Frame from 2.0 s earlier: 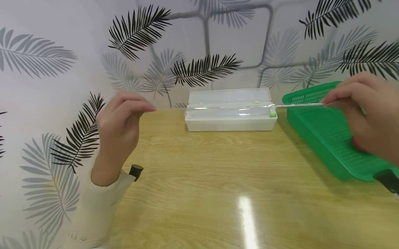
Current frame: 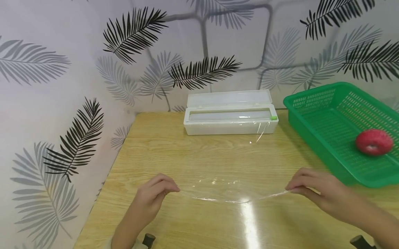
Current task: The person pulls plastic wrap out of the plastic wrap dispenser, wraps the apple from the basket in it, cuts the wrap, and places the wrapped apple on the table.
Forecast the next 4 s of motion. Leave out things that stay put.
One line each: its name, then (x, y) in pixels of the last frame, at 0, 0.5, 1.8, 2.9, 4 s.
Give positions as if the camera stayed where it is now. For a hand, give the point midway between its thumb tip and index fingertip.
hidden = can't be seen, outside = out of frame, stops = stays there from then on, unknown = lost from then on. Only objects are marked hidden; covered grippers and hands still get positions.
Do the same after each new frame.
clear plastic wrap sheet: (232, 168) (231, 170) (233, 176) stops
left hand: (178, 185) (182, 192) (192, 204) (194, 208) (193, 207)
right hand: (285, 187) (278, 198) (272, 216) (332, 137) (354, 137)

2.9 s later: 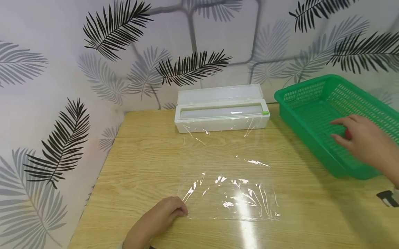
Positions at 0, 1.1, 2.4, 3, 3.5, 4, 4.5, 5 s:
red apple: hidden (356, 132) (320, 119) (285, 140) (256, 153) (229, 159) (221, 157) (222, 158)
right hand: (322, 131) (343, 129) (310, 119) (276, 140) (250, 152) (226, 157) (217, 155) (219, 155)

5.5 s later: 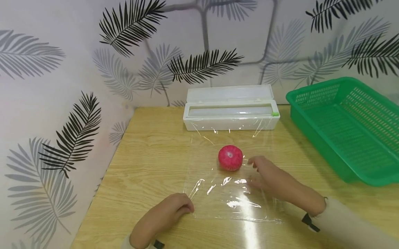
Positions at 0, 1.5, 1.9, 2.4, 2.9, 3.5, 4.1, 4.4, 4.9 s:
clear plastic wrap sheet: (233, 176) (231, 170) (230, 165) (230, 156) stops
left hand: (193, 204) (188, 191) (183, 179) (182, 165) (186, 149) (191, 141) (194, 147) (192, 147) (211, 153)
right hand: (244, 171) (268, 200) (270, 191) (269, 166) (268, 148) (263, 141) (260, 149) (262, 145) (248, 152)

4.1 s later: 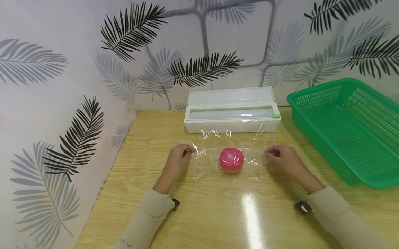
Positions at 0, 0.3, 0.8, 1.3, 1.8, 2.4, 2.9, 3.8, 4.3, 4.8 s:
clear plastic wrap sheet: (231, 156) (231, 156) (231, 156) (232, 153) (232, 152) (232, 148) (232, 146) (233, 138) stops
red apple: (231, 160) (231, 160) (231, 160) (232, 159) (232, 156) (232, 152) (232, 150) (233, 139) (233, 137) (234, 135)
left hand: (194, 150) (193, 149) (211, 155) (225, 162) (228, 156) (230, 150) (228, 148) (227, 138) (226, 134) (230, 137)
right hand: (261, 151) (263, 147) (249, 155) (235, 163) (232, 157) (231, 150) (232, 149) (236, 137) (235, 132) (238, 129)

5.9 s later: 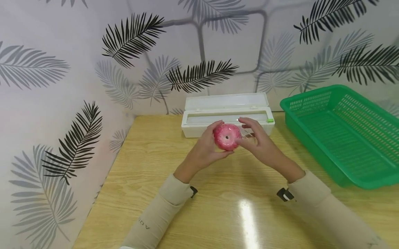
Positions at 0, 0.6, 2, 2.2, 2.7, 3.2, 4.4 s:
left hand: (227, 137) (225, 137) (226, 137) (226, 137) (226, 137) (225, 138) (224, 145)
right hand: (235, 130) (232, 137) (229, 141) stops

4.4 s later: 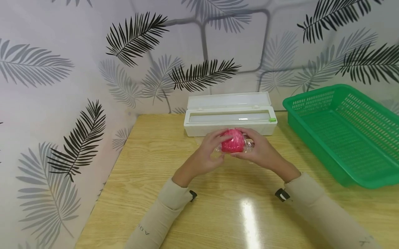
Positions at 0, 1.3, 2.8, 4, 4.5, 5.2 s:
clear plastic wrap sheet: (234, 141) (235, 141) (230, 132) (230, 131) (234, 129) (234, 129)
red apple: (233, 141) (233, 142) (228, 132) (228, 132) stops
left hand: (227, 144) (230, 142) (227, 133) stops
right hand: (232, 141) (233, 136) (236, 133) (232, 133) (235, 129) (236, 126)

